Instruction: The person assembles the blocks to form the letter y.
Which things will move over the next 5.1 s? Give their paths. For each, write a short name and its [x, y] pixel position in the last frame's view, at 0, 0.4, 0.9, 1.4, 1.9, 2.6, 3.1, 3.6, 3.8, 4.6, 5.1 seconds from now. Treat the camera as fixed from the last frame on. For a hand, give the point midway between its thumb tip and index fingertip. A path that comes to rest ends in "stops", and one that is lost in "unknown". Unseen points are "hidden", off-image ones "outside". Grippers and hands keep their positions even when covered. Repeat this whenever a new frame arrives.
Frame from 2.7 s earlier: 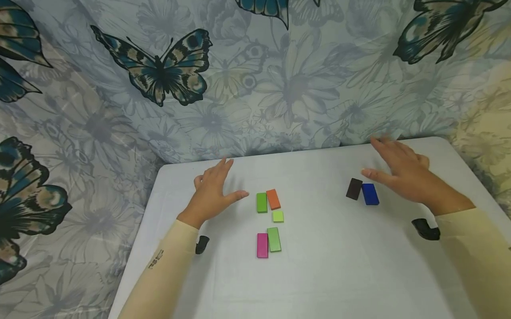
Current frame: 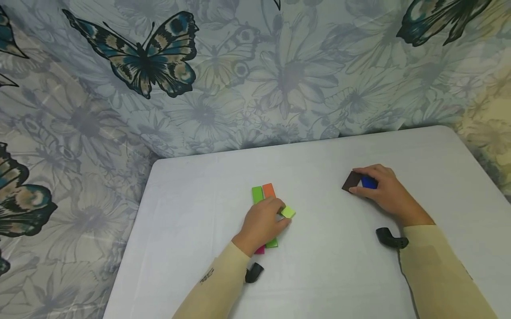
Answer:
small lime square block: [288, 213] [297, 208] [305, 207] [313, 205] [314, 205] [317, 205] stops
dark brown block: [351, 181] [349, 181] [342, 183] [331, 188] [328, 192] stops
left hand: [294, 216] [302, 214] [310, 211] [316, 209] [318, 209] [322, 209] stops
right hand: [361, 180] [359, 180] [352, 182] [341, 188] [338, 190] [336, 190] [337, 190] [336, 190] [337, 190] [346, 180] [366, 171]

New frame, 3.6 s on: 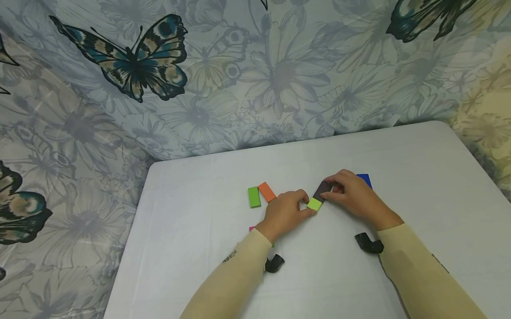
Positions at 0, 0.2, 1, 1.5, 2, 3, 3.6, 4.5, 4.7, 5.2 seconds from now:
blue block: [365, 179] [365, 179] [365, 179] [365, 179] [365, 179] [363, 183] [355, 177] [338, 176] [336, 175] [332, 175]
right hand: [332, 189] [332, 189] [340, 179] [360, 169] [367, 174] [373, 184] [368, 179] [350, 178] [348, 176] [346, 173]

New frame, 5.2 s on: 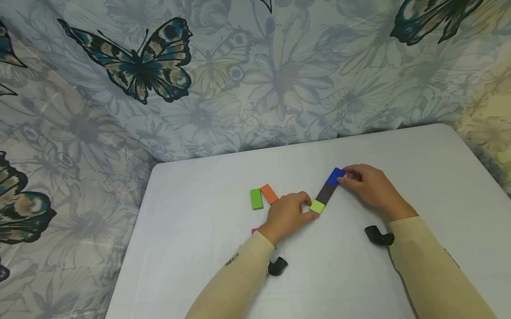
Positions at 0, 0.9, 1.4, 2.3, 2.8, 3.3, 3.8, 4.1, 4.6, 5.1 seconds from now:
orange block: [269, 193] [269, 193] [269, 193] [269, 193] [269, 193] [272, 191] [280, 188] [280, 188] [289, 189] [297, 196]
pale green block: hidden hidden [273, 240] [273, 240] [273, 240] [273, 240] [276, 236] [275, 237] [278, 238] [284, 242]
pink block: [254, 230] [254, 230] [254, 230] [254, 230] [254, 230] [254, 230] [267, 237] [267, 237] [268, 238] [274, 240]
left hand: [322, 211] [321, 209] [320, 210] [265, 191] [274, 193] [277, 191] [285, 189] [284, 188] [293, 186] [298, 192]

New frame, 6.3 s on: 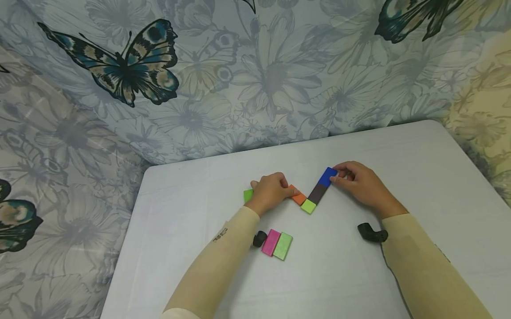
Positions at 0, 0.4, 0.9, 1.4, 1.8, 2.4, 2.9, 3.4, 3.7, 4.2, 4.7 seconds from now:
green block: [248, 196] [248, 196] [248, 196] [248, 196] [248, 196] [248, 199] [247, 200] [248, 200] [250, 199] [257, 194] [263, 189]
left hand: [299, 191] [299, 190] [295, 187] [279, 184] [264, 183] [260, 196] [257, 199] [259, 196] [257, 193] [263, 189] [268, 185]

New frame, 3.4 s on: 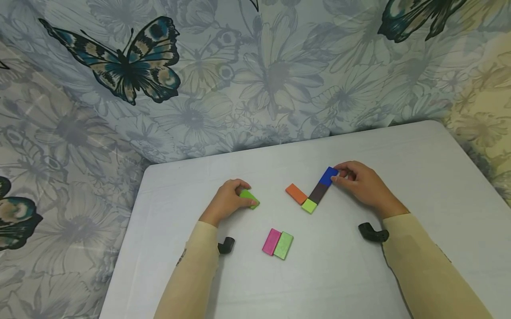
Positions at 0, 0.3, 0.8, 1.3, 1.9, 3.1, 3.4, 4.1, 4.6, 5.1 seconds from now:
green block: [250, 198] [251, 198] [259, 193] [264, 188] [275, 181] [282, 179] stops
left hand: [260, 196] [258, 192] [264, 188] [269, 184] [276, 178] [285, 176] [285, 177] [281, 179] [286, 200] [293, 241]

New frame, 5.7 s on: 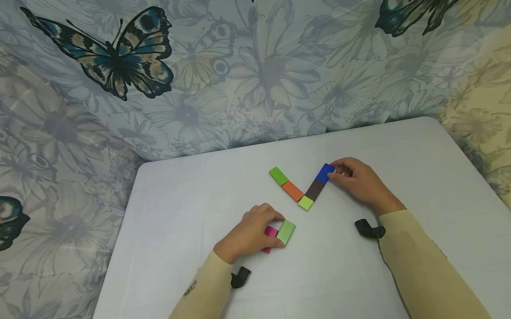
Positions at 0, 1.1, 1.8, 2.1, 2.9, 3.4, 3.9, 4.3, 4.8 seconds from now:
pale green block: [285, 232] [294, 218] stops
left hand: [291, 234] [297, 224] [299, 223] [299, 224] [295, 227] [295, 226] [296, 225] [297, 224] [287, 221]

